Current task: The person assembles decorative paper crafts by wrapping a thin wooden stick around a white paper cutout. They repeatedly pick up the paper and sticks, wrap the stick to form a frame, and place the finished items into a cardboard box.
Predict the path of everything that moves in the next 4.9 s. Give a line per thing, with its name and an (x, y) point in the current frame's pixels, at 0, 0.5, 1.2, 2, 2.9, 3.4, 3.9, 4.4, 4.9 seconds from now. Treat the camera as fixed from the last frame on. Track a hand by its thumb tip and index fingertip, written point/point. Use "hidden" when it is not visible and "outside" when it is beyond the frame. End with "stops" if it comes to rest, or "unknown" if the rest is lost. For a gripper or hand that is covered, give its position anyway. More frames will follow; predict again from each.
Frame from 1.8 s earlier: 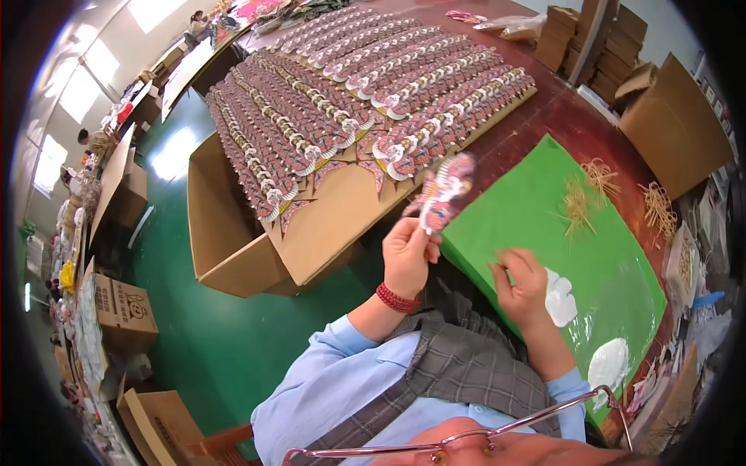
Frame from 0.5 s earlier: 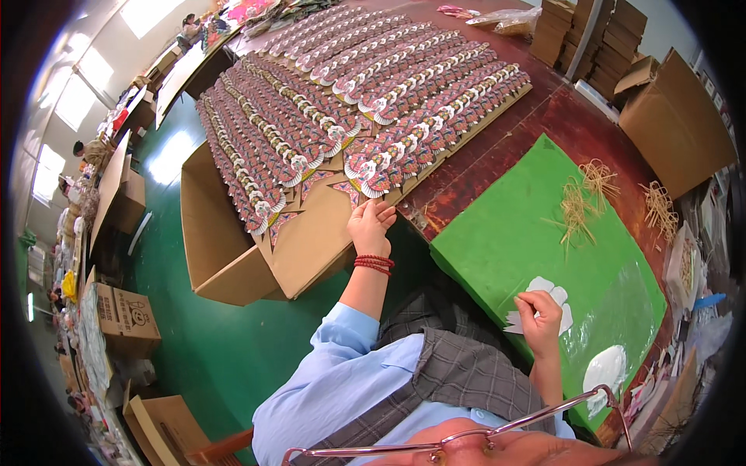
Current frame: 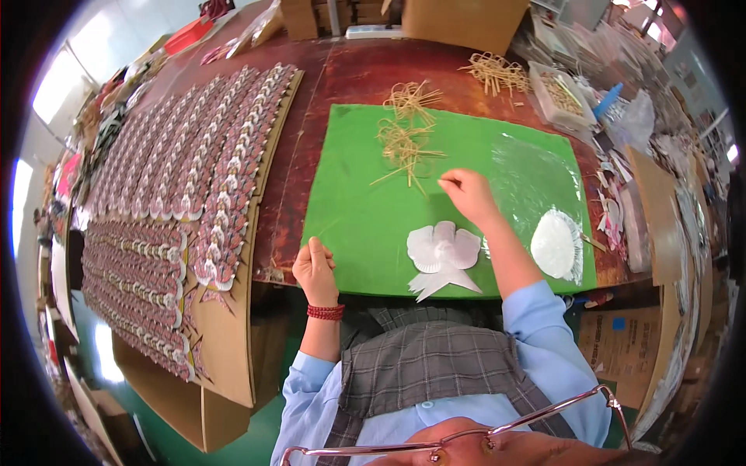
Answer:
thin bamboo kite frame: (415, 177) (428, 180) (550, 262) (548, 261) (567, 254) (570, 252) (566, 239) (571, 220) (448, 253)
left hand: (313, 238)/(325, 258) (352, 234)/(342, 219) (381, 253)/(381, 242) (378, 252)/(375, 246) (380, 252)/(378, 246) (380, 252)/(377, 247) (380, 252)/(377, 248) (372, 247)/(371, 242) (418, 259)/(421, 247)
right hand: (443, 183)/(445, 180) (449, 188)/(449, 181) (562, 285)/(564, 282) (559, 283)/(559, 282) (579, 272)/(580, 271) (586, 263)/(585, 263) (578, 248)/(578, 246) (585, 241)/(587, 240) (476, 255)/(477, 251)

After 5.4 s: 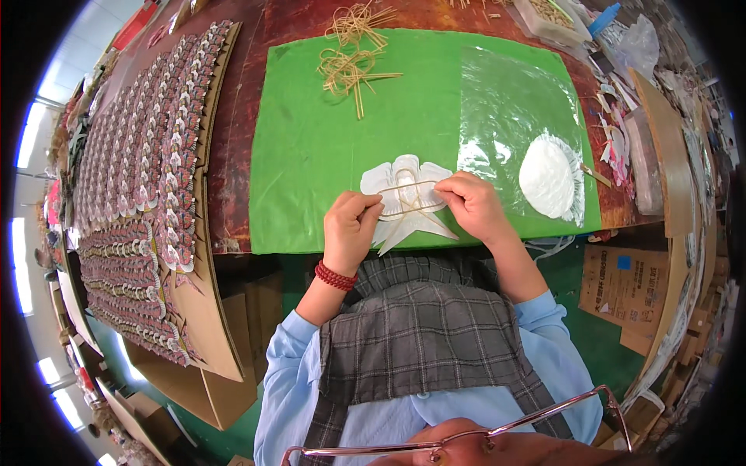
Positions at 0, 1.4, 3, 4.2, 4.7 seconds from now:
thin bamboo kite frame: (409, 199) (399, 210) stops
white-backed paper swallow cutout: (407, 193) (399, 212) stops
left hand: (379, 207)/(378, 201) (345, 196)/(389, 184) (363, 206)/(392, 182) (356, 217)/(386, 187) (356, 214)/(388, 188)
right hand: (442, 194)/(441, 190) (442, 205)/(441, 197) (440, 205)/(438, 201) (442, 215)/(438, 209) (438, 214)/(438, 207)

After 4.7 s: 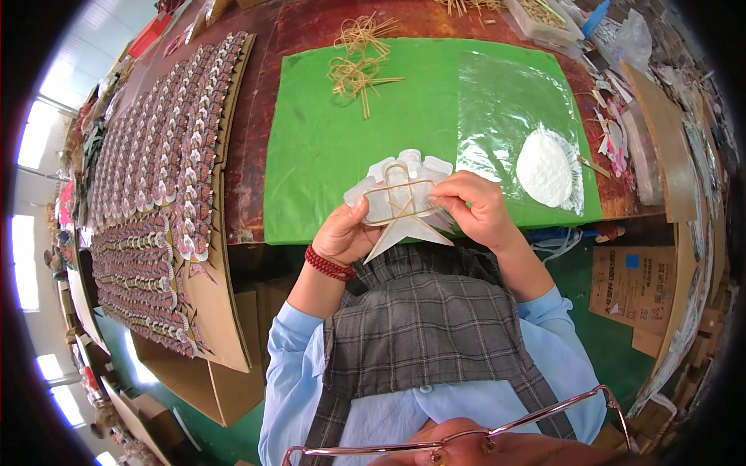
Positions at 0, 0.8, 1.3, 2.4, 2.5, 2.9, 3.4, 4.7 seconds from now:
thin bamboo kite frame: (400, 199) (400, 194) (397, 194) (410, 164) (407, 165) (390, 174) (389, 175) (400, 163)
white-backed paper swallow cutout: (400, 199) (400, 194) (397, 194) (409, 166) (406, 166) (390, 174) (389, 175) (400, 164)
left hand: (361, 198)/(392, 179) (361, 189)/(393, 175) (358, 188)/(389, 172) (328, 196)/(304, 179) (341, 200)/(327, 188) (380, 197)/(373, 197) (379, 197)/(372, 199) (417, 206)/(433, 209)
right hand: (437, 199)/(437, 192) (439, 193)/(437, 186) (435, 191)/(433, 185) (452, 172)/(452, 167) (449, 174)/(450, 169) (437, 188)/(436, 181) (434, 189)/(435, 183) (442, 175)/(445, 170)

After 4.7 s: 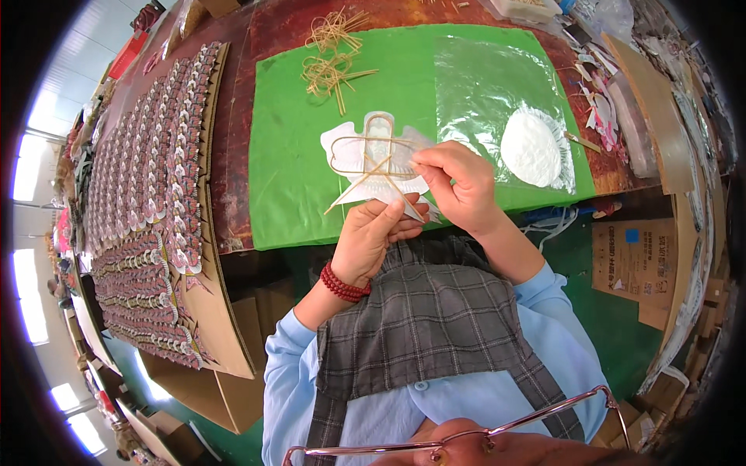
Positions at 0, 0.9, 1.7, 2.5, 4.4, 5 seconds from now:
thin bamboo kite frame: (375, 157) (388, 155) (390, 158) (392, 160) (390, 162) (384, 180)
white-backed paper swallow cutout: (375, 158) (386, 158) (390, 161) (392, 163) (391, 165) (383, 181)
left hand: (397, 199)/(416, 200) (400, 211)/(413, 194) (360, 220)/(345, 187) (348, 204)/(331, 180) (293, 195)/(324, 181) (287, 180)/(338, 162)
right hand: (419, 165)/(421, 160) (432, 164)/(432, 156) (435, 164)/(436, 157) (436, 166)/(437, 159) (437, 166)/(436, 160) (432, 176)/(429, 169)

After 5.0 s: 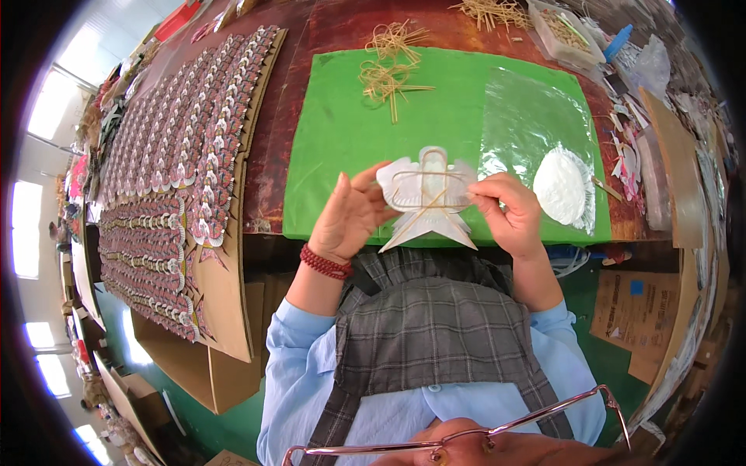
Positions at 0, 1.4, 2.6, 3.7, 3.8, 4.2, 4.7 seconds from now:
thin bamboo kite frame: (431, 191) (435, 193) (431, 196) (431, 174) (433, 171) (444, 160) (368, 192)
white-backed paper swallow cutout: (430, 192) (435, 194) (431, 196) (431, 175) (433, 173) (443, 161) (368, 192)
left hand: (339, 172)/(388, 166) (386, 186)/(419, 174) (389, 194)/(419, 183) (335, 200)/(423, 186) (348, 217)/(431, 193) (432, 268)/(452, 251) (342, 209)/(344, 216)
right hand: (475, 196)/(475, 189) (469, 195)/(468, 190) (467, 200)/(467, 195) (468, 183)/(469, 176) (469, 182)/(471, 175) (480, 174)/(481, 168) (436, 197)/(423, 190)

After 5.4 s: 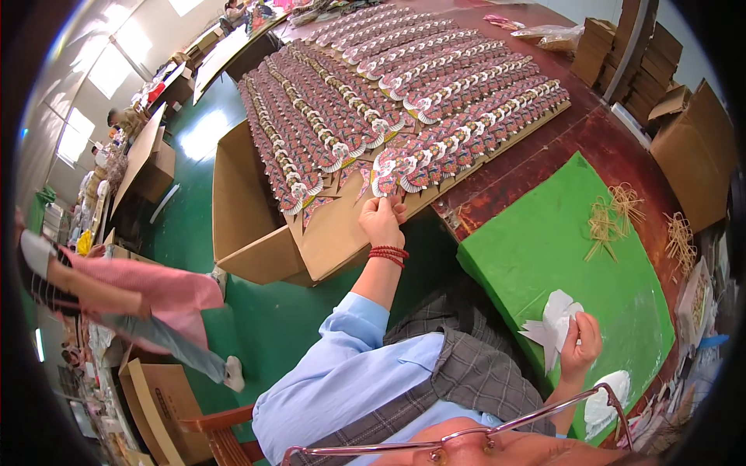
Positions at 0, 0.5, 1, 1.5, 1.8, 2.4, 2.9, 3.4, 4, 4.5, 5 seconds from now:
thin bamboo kite frame: hidden hidden hidden hidden hidden hidden (605, 221) (615, 223) (580, 388) (589, 405) (592, 407)
left hand: (386, 193)/(388, 196) (406, 203)/(409, 202) (393, 198)/(394, 198) (369, 180)/(372, 184) (366, 184)/(371, 188) (357, 187)/(355, 190) (509, 262)/(509, 262) (580, 222)/(581, 206) (551, 316)/(565, 305) (532, 280)/(532, 276) (534, 283)/(533, 278)
right hand: (575, 321)/(578, 315) (580, 323)/(583, 318) (577, 322)/(580, 317) (575, 323)/(578, 317) (573, 323)/(575, 317) (586, 315)/(590, 313) (615, 234)/(616, 232) (629, 241)/(630, 240) (582, 401)/(586, 401) (578, 423)/(580, 424) (581, 427)/(582, 428)

